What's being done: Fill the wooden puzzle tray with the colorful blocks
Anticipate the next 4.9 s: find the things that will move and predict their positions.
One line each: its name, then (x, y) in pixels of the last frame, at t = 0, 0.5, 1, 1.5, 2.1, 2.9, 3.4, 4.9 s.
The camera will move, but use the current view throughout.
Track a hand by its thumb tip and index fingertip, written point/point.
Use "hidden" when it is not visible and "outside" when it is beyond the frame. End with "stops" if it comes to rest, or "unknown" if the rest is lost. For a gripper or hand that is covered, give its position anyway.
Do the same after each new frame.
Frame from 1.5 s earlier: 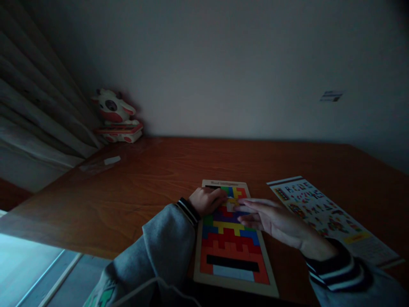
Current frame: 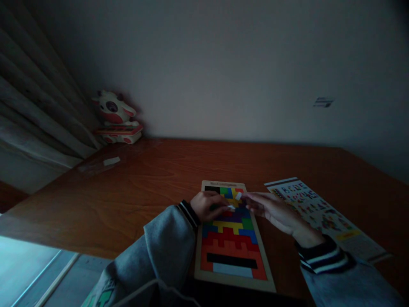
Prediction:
small white block: (238, 196) (243, 183) (239, 185) (243, 186) (244, 186) (231, 201) (231, 205) hidden
small white block: (231, 207) (228, 199) (225, 194) (226, 197) (221, 192) (222, 193) (226, 198) hidden
left hand: (228, 209)/(230, 207) (227, 202)/(227, 200) (223, 196)/(222, 194) (223, 198)/(224, 197) (221, 195)/(222, 194) (221, 194)/(221, 194) (224, 199)/(225, 198) (213, 205)/(216, 191)
right hand: (247, 195)/(243, 195) (248, 186)/(246, 184) (239, 187)/(241, 183) (244, 186)/(244, 183) (246, 189)/(244, 188) (233, 200)/(231, 195) (235, 194)/(233, 193) (252, 199)/(248, 197)

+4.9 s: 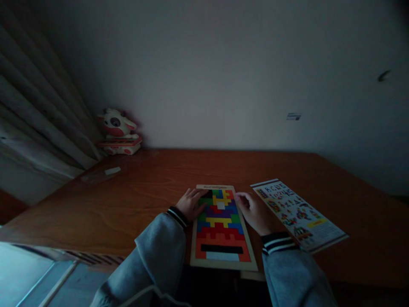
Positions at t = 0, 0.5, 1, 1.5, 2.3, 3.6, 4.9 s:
wooden puzzle tray: (220, 223) (219, 224) (213, 197) (211, 197) (184, 192) (194, 171) (211, 174)
bunch of colorful puzzle blocks: (219, 221) (218, 222) (212, 196) (211, 196) (184, 191) (193, 173) (177, 190)
left hand: (207, 204)/(209, 193) (194, 253)/(198, 232) (197, 225)/(197, 202) (186, 206)/(191, 198) (161, 208)/(168, 200) (168, 176)/(172, 176) (176, 185)/(181, 183)
right hand: (239, 197)/(236, 196) (249, 243)/(242, 230) (232, 217)/(228, 207) (233, 214)/(235, 201) (197, 211)/(204, 204) (187, 189)/(191, 176) (217, 173)/(220, 157)

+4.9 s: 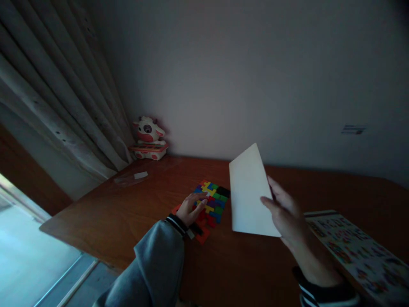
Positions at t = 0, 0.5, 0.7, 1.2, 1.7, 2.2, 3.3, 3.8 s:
wooden puzzle tray: (251, 194) (268, 225) (266, 227) (254, 230) (260, 222) (265, 225) (261, 223) (262, 226)
left hand: (206, 201)/(210, 198) (206, 203)/(208, 203) (200, 200)/(202, 199) (203, 209)/(201, 197) (210, 214)/(204, 199) (227, 237)/(223, 209) (227, 198)/(224, 192) (227, 202)/(226, 194)
right hand: (260, 195)/(262, 175) (238, 228)/(238, 206) (229, 218)/(236, 208) (218, 227)/(226, 213) (227, 223)/(232, 208) (241, 228)/(238, 212) (248, 221)/(244, 207) (266, 215)/(261, 204)

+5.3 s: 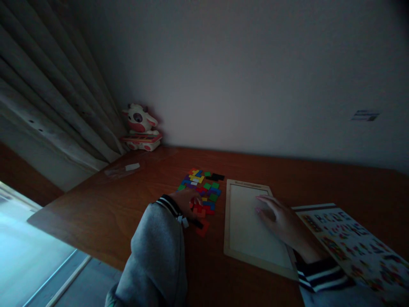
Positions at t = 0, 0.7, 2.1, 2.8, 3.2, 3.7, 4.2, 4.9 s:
left hand: (196, 219)/(200, 206) (202, 220)/(209, 203) (214, 217)/(218, 205) (219, 214)/(220, 204) (218, 211)/(221, 205) (218, 207)/(222, 204) (215, 204)/(219, 203) (206, 176)/(210, 181)
right hand: (259, 209)/(256, 198) (257, 209)/(254, 198) (257, 207)/(253, 201) (259, 208)/(256, 202) (259, 209)/(256, 204) (258, 209)/(256, 202) (263, 211)/(260, 203) (236, 215)/(229, 206)

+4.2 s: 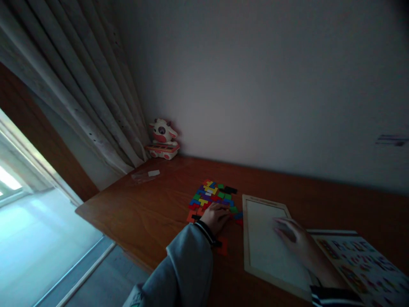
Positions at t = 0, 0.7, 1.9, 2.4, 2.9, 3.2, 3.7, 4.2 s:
left hand: (230, 217)/(233, 216) (223, 189)/(224, 194) (222, 187)/(223, 188) (222, 187)/(223, 188) unknown
right hand: (277, 230)/(274, 222) (250, 229)/(243, 220) (230, 238)/(224, 221) (227, 218)/(225, 207) (230, 220)/(226, 211) (228, 219)/(225, 211) (227, 220)/(222, 215) (228, 221)/(220, 215)

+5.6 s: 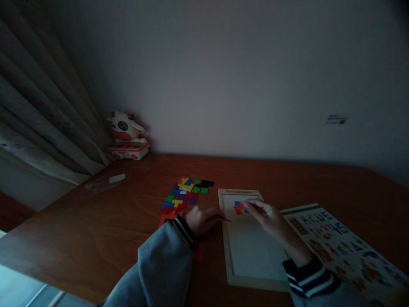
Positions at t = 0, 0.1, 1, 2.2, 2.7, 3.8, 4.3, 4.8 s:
orange U-shaped block: (240, 209) (246, 208) (245, 216) (234, 224) stops
red puzzle block: (226, 220) (227, 223) (212, 211) (221, 213) (224, 211) (187, 172) (181, 167) (192, 193)
blue puzzle block: (238, 204) (244, 203) (243, 209) (238, 212) (239, 212) (232, 211) (215, 207) (199, 204)
left hand: (223, 220)/(228, 218) (224, 222)/(230, 221) (212, 209)/(213, 208) (219, 217)/(224, 214) (222, 212)/(224, 209) (187, 174)/(187, 176) (182, 172)/(184, 173) (189, 193)/(189, 196)
right hand: (246, 203)/(241, 202) (251, 204)/(246, 203) (249, 210)/(247, 211) (243, 216)/(238, 214) (244, 217)/(238, 210) (240, 217)/(232, 217) (184, 227)/(182, 232) (200, 213)/(196, 215)

